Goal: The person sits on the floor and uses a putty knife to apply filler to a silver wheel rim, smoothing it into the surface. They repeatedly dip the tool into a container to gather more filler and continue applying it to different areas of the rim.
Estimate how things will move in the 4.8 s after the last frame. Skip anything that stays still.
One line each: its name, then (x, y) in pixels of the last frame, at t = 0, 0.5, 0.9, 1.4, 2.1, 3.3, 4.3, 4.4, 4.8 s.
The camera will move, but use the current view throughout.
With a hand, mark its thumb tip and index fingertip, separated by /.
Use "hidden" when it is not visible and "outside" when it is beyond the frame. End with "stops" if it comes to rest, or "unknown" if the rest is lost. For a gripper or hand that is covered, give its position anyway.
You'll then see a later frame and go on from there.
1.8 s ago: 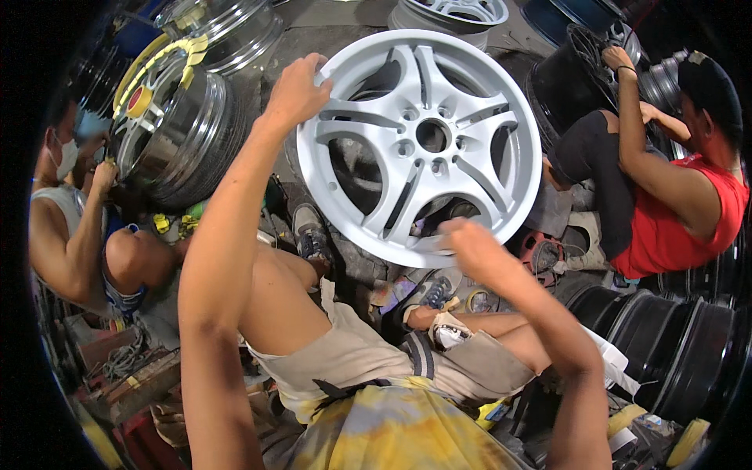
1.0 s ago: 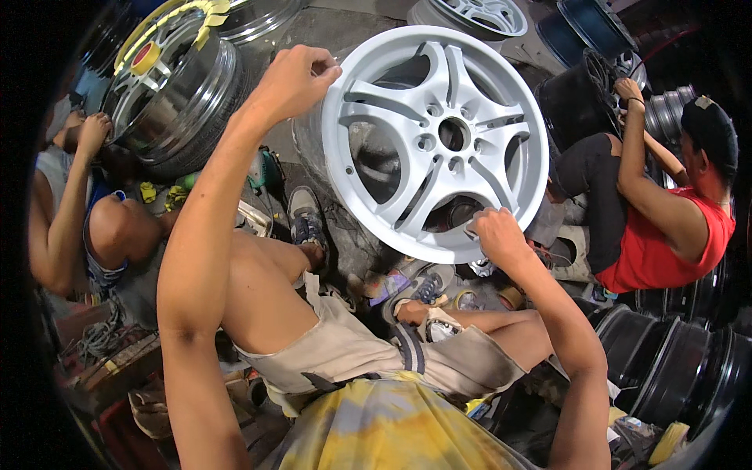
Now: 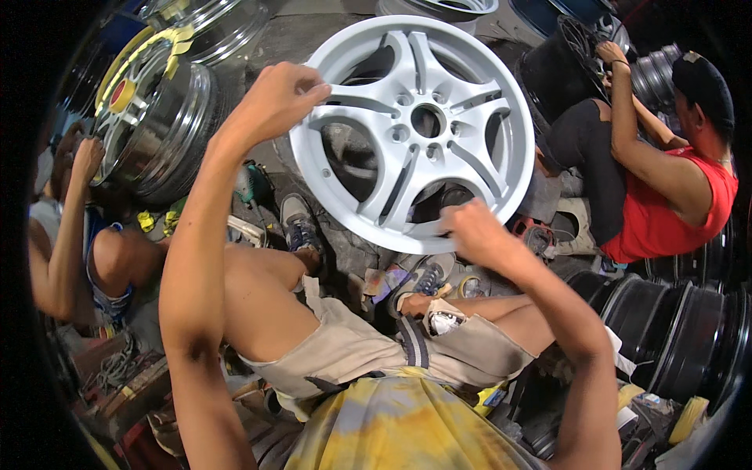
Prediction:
small gray-purple smoothing pad: (432, 228) (457, 206) (365, 214) (358, 215) (438, 229) (501, 160) (427, 227) (441, 217) (466, 190)
left hand: (324, 88)/(312, 95) (321, 91)/(309, 96) (333, 93)/(320, 97) (362, 143)/(353, 138) (368, 247)/(363, 231) (342, 190)/(341, 202) (319, 74)/(305, 66) (342, 93)/(328, 87) (371, 171)/(353, 163)
right hand: (462, 231)/(451, 230) (477, 224)/(460, 219) (385, 226)/(378, 220) (377, 230)/(364, 216) (459, 236)/(450, 235) (492, 155)/(495, 173) (455, 227)/(440, 224) (465, 223)/(451, 219) (466, 200)/(467, 204)

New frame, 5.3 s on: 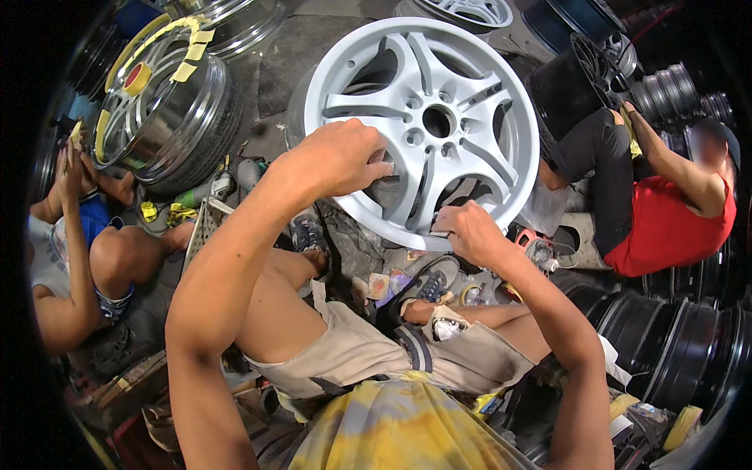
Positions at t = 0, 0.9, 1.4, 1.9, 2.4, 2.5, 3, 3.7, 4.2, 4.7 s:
small gray-purple smoothing pad: (441, 224) (480, 211) (487, 206) (485, 222) (509, 178) (499, 194) (532, 160) (446, 186) (468, 214) (490, 183)
left hand: (385, 171)/(369, 162) (373, 191)/(354, 181) (353, 231)/(353, 202) (377, 209)/(360, 197) (369, 182)/(355, 172) (366, 183)/(352, 173) (326, 173)/(306, 193) (317, 63)/(295, 72) (320, 79)/(298, 78) (319, 87)/(298, 83)
right hand: (465, 231)/(448, 225) (481, 222)/(476, 225) (487, 222)/(485, 223) (507, 224)/(494, 218) (513, 197)/(517, 198) (498, 216)/(500, 218) (532, 169)/(524, 156) (455, 205)/(447, 188) (486, 215)/(479, 216) (486, 198)/(486, 201)

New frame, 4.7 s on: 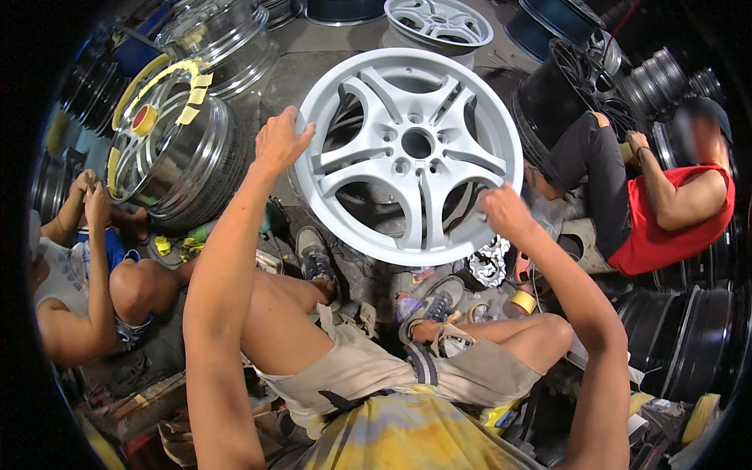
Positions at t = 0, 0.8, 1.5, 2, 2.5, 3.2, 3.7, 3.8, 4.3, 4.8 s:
small gray-purple smoothing pad: (483, 202) (484, 209) (459, 229) (471, 222) (498, 201) (416, 254) (377, 236) (366, 232) (527, 161) (483, 152)
left hand: (313, 126)/(294, 123) (360, 172)/(342, 169) (373, 272)/(362, 238) (373, 271)/(370, 242) (375, 272)/(373, 256) (384, 259)/(360, 249) (364, 211)/(338, 207) (360, 204)/(336, 201) (321, 176)/(299, 179) (324, 192)/(318, 203)
right hand: (480, 217)/(480, 220) (491, 223)/(489, 226) (476, 223)/(471, 225) (481, 225)/(474, 225) (501, 216)/(500, 219) (428, 267)/(422, 258) (396, 247)/(388, 242) (387, 244)/(375, 236) (531, 170)/(524, 163) (485, 156)/(483, 150)

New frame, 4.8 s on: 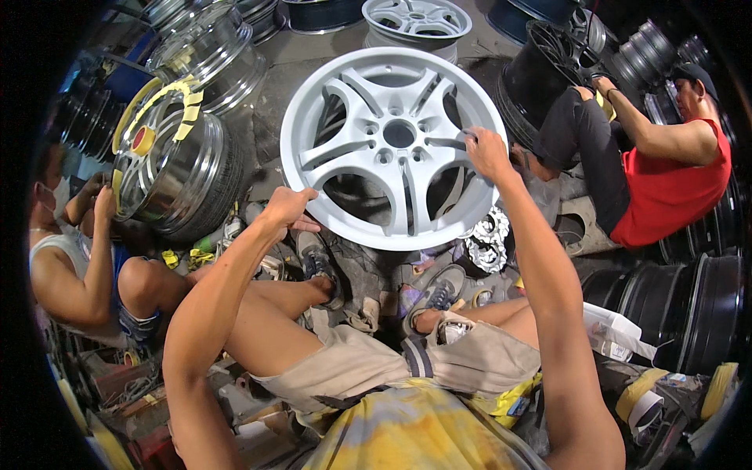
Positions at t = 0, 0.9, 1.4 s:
silver-white five-spoke wheel rim: (395, 146) (409, 169) (410, 169)
small gray-purple smoothing pad: (469, 136) (407, 267) (365, 245)
left hand: (316, 189)/(312, 201) (329, 109)/(310, 112) (320, 109)/(305, 105)
right hand: (471, 140)/(469, 134) (433, 272)/(412, 264) (384, 255)/(367, 246)

